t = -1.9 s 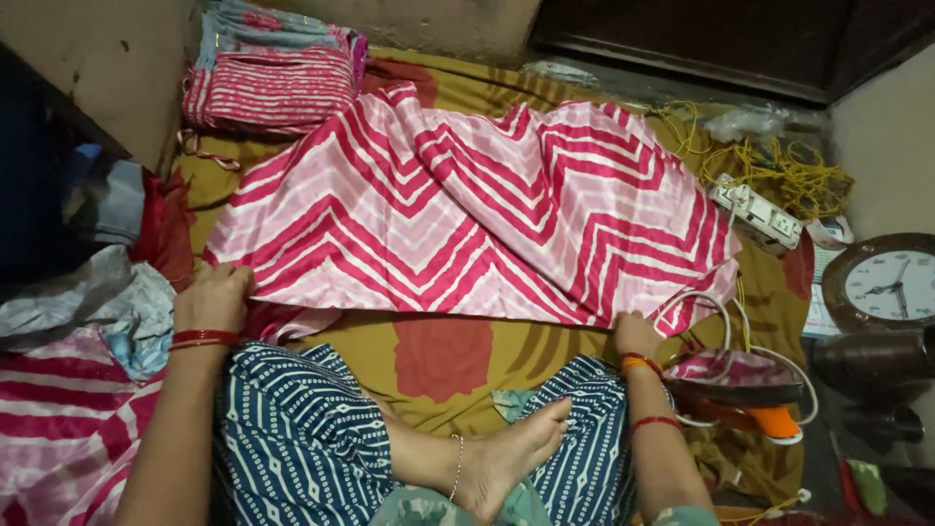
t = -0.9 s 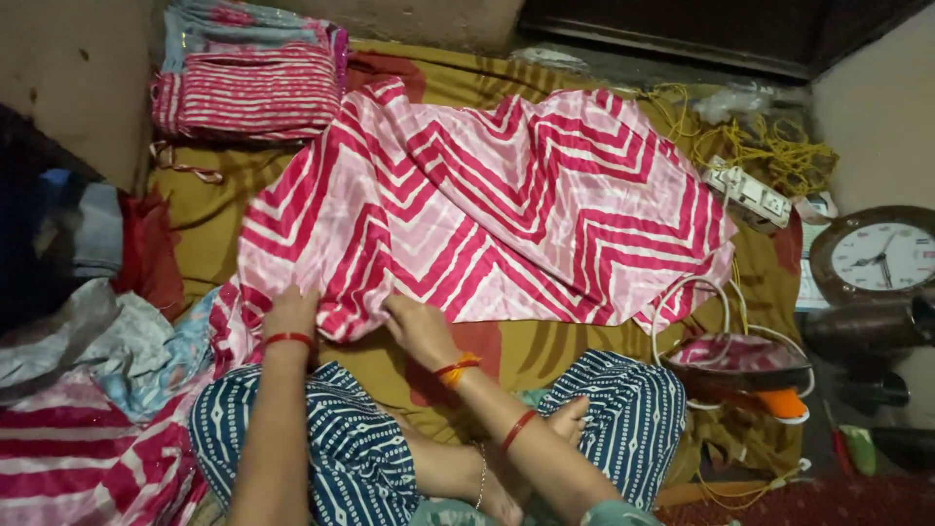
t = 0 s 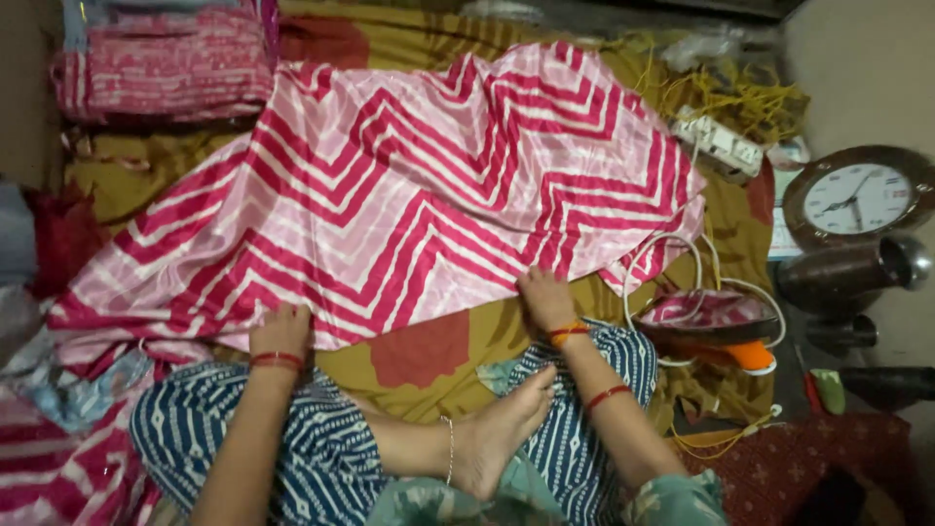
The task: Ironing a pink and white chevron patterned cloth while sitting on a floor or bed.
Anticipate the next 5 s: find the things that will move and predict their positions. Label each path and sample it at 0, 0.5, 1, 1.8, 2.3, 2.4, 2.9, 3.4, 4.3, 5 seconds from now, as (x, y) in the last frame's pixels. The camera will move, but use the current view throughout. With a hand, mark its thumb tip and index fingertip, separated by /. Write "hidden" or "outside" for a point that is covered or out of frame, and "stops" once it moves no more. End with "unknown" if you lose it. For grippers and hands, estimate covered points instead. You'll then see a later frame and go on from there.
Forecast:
pink and white chevron cloth: (409, 197) (417, 212) (418, 224) (425, 216) (434, 214) (434, 220) (430, 215) (435, 218) (436, 214) (445, 215)
left hand: (305, 330)/(302, 317) (304, 363)/(297, 358) (351, 314)/(342, 309) (270, 160)/(253, 135) (287, 180)/(268, 178) (290, 189)/(271, 187) (165, 134)/(143, 104) (341, 163)/(313, 136) (330, 164)/(307, 134) (301, 153)/(276, 128)
right hand: (527, 293)/(524, 283) (568, 297)/(569, 300) (529, 283)/(534, 281) (493, 105)/(507, 82) (537, 69)/(544, 62) (480, 93)/(489, 81) (403, 154)/(410, 127) (324, 106)/(324, 87) (357, 171)/(352, 144) (396, 155)/(402, 122)

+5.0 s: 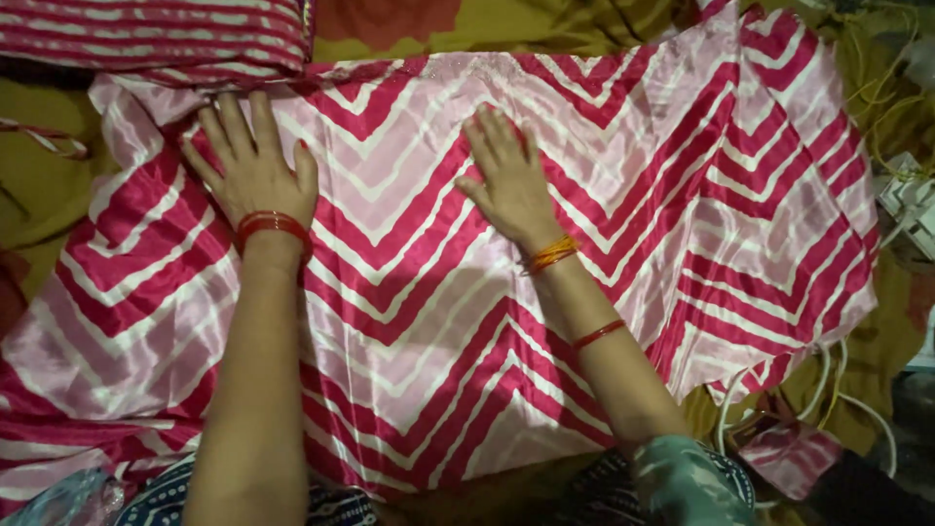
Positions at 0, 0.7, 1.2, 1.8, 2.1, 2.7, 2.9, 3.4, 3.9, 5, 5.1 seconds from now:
pink and white chevron cloth: (497, 260) (489, 291) (491, 305) (476, 271) (490, 268) (482, 286) (470, 291) (481, 295) (499, 304) stops
orange and white electric iron: (811, 470) (811, 470) (811, 470) (811, 470) (811, 470) (811, 470) (811, 470) (811, 470) (825, 484) (746, 414) (704, 393)
left hand: (300, 146)/(258, 93) (380, 273)/(339, 230) (340, 358)/(298, 319) (374, 393)/(331, 348) (387, 404)/(339, 350) (415, 426)/(365, 377) (433, 430)/(398, 379) (446, 453)/(408, 386) (439, 450)/(405, 383) (441, 438)/(409, 379) (440, 442)/(408, 382)
right hand: (452, 179)/(468, 119) (453, 317)/(473, 264) (616, 359)/(653, 327) (689, 345)/(687, 332) (688, 360)/(695, 349) (575, 349)/(611, 314) (502, 397)/(513, 338) (589, 399)/(623, 353) outside (818, 443)/(827, 442) (764, 420)/(770, 416)

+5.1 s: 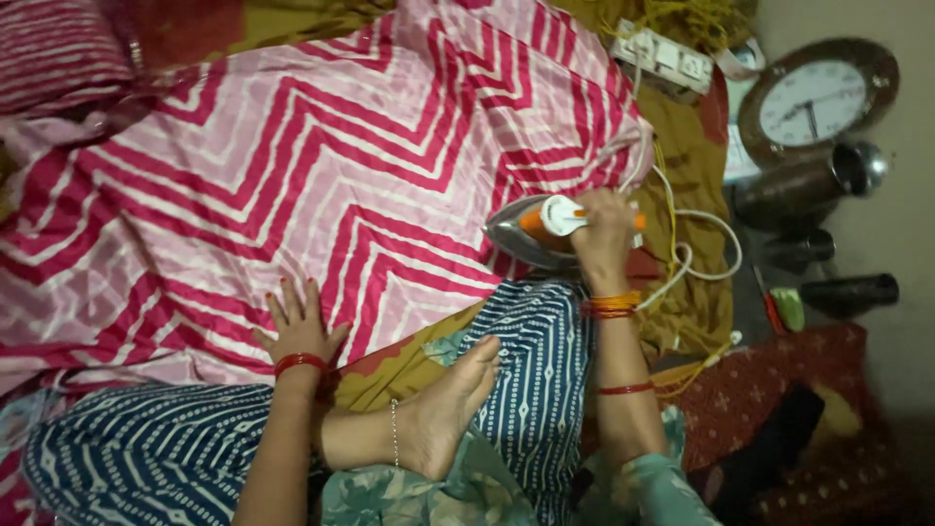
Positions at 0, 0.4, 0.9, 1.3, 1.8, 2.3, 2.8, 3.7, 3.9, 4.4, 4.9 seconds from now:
orange and white electric iron: (562, 231) (474, 230) (491, 189) (503, 201) (508, 191) (491, 223) (492, 173) (486, 183) (488, 167) (446, 253) (431, 209)
left hand: (349, 324)/(307, 278) (330, 300)/(286, 272) (333, 300)/(288, 272) (343, 310)/(292, 266) (348, 329)/(290, 274) (346, 333)/(288, 275) (350, 334)/(293, 277) (352, 331)/(293, 275) stops
right hand: (577, 213)/(578, 206) (482, 218)/(492, 204) (492, 174)/(515, 171) (505, 187)/(530, 184) (511, 172)/(533, 173) (492, 209)/(517, 206) (492, 153)/(518, 153) (483, 161)/(510, 162) (484, 145)/(510, 141) (443, 247)/(469, 234) (423, 186)/(450, 180)

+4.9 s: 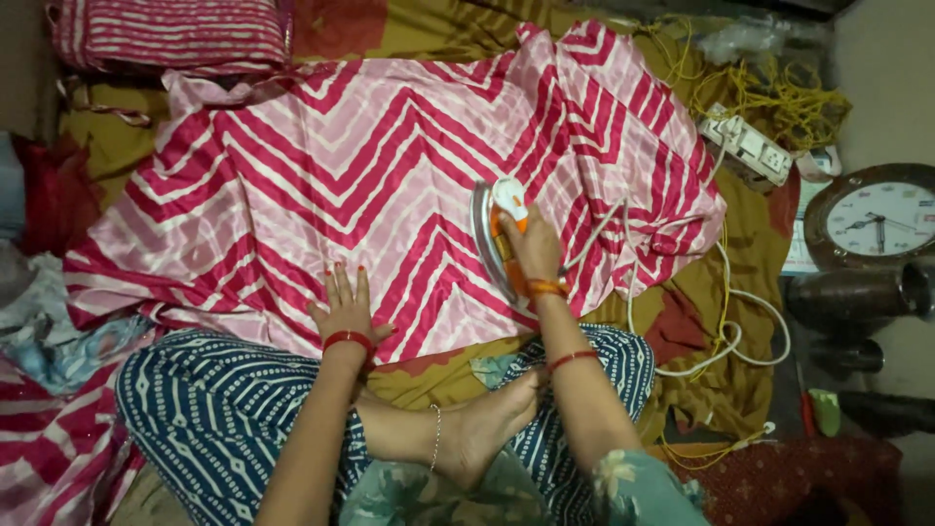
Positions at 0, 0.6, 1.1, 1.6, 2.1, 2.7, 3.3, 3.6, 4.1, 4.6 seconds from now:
orange and white electric iron: (504, 237) (479, 268) (470, 279) (450, 284) (428, 308) (419, 278) (404, 302) (406, 290) (398, 305) (388, 325)
left hand: (394, 332)/(356, 265) (383, 328)/(333, 269) (359, 334)/(329, 263) (334, 317)/(326, 266) (334, 315)/(331, 262) (338, 309)/(337, 264) (331, 311)/(338, 258) (328, 299)/(331, 258) (335, 288)/(325, 254) (344, 280)/(348, 249)
right hand: (500, 214)/(524, 214) (477, 261)/(500, 246) (463, 268)/(489, 259) (444, 276)/(468, 263) (423, 305)/(446, 287) (410, 271)/(436, 262) (398, 305)/(411, 273) (395, 285)/(418, 270) (390, 310)/(412, 291) (380, 328)/(397, 302)

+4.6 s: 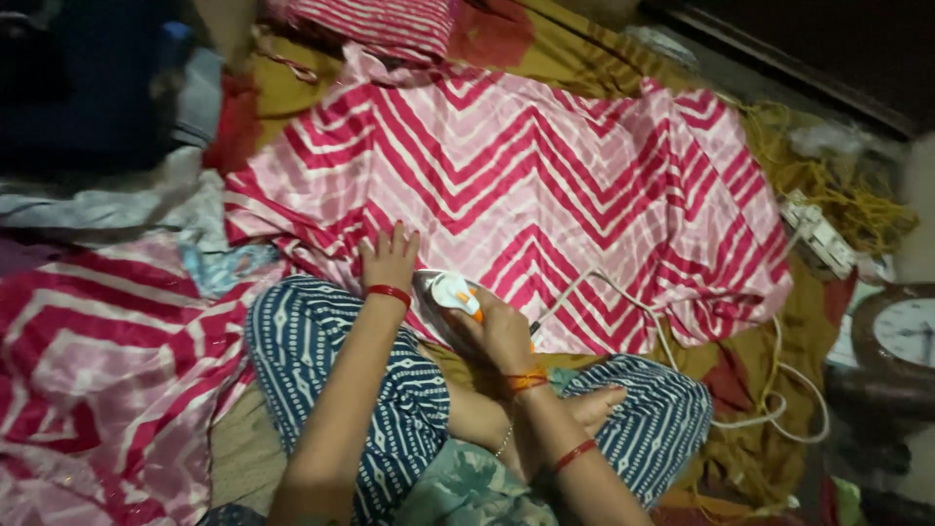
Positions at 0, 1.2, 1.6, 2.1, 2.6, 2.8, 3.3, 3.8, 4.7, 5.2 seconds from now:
orange and white electric iron: (459, 310) (471, 297) (474, 255) (472, 271) (483, 275) (495, 293) (522, 245) (540, 292) (569, 276) (580, 261)
left hand: (407, 261)/(418, 231) (411, 270)/(422, 236) (419, 294)/(423, 239) (430, 295)/(427, 238) (436, 297)/(433, 244) (445, 309)/(435, 251) (444, 308)/(439, 252) (447, 318)/(438, 254) stops
right hand: (452, 311)/(470, 290) (470, 294)/(488, 280) (468, 247)/(491, 245) (472, 264)/(491, 256) (483, 267)/(507, 265) (494, 284)/(514, 287) (523, 228)/(544, 230) (543, 285)/(561, 285) (571, 262)/(590, 269) (582, 246)/(603, 246)

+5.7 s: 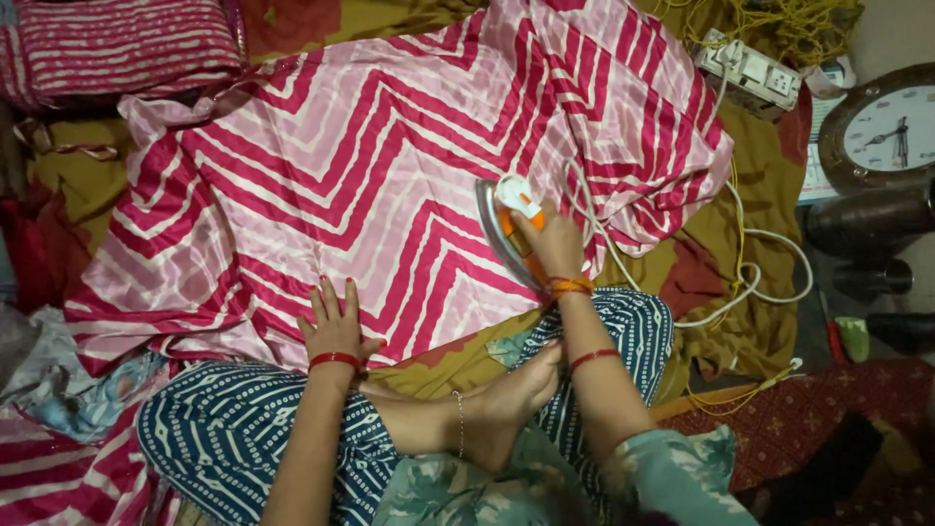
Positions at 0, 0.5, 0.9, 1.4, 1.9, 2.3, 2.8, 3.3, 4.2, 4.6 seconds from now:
orange and white electric iron: (516, 228) (549, 237) (551, 232) (543, 237) (485, 229) (457, 164) (398, 264) (338, 169) (320, 212) (331, 244)
left hand: (383, 344)/(347, 279) (385, 339)/(350, 280) (384, 341)/(348, 281) (373, 327)/(350, 270) (344, 277)/(302, 212) (346, 267)/(295, 201) (319, 234)/(293, 188) (325, 232)/(279, 173) (289, 212)/(282, 181) (287, 222)/(278, 184)
right hand: (513, 214)/(540, 211) (549, 220)/(571, 218) (550, 216)/(572, 211) (544, 227)/(559, 207) (480, 223)/(499, 207) (448, 145)/(470, 136) (398, 270)/(411, 238) (324, 160)/(357, 150) (309, 201)/(340, 193) (321, 238)/(351, 230)

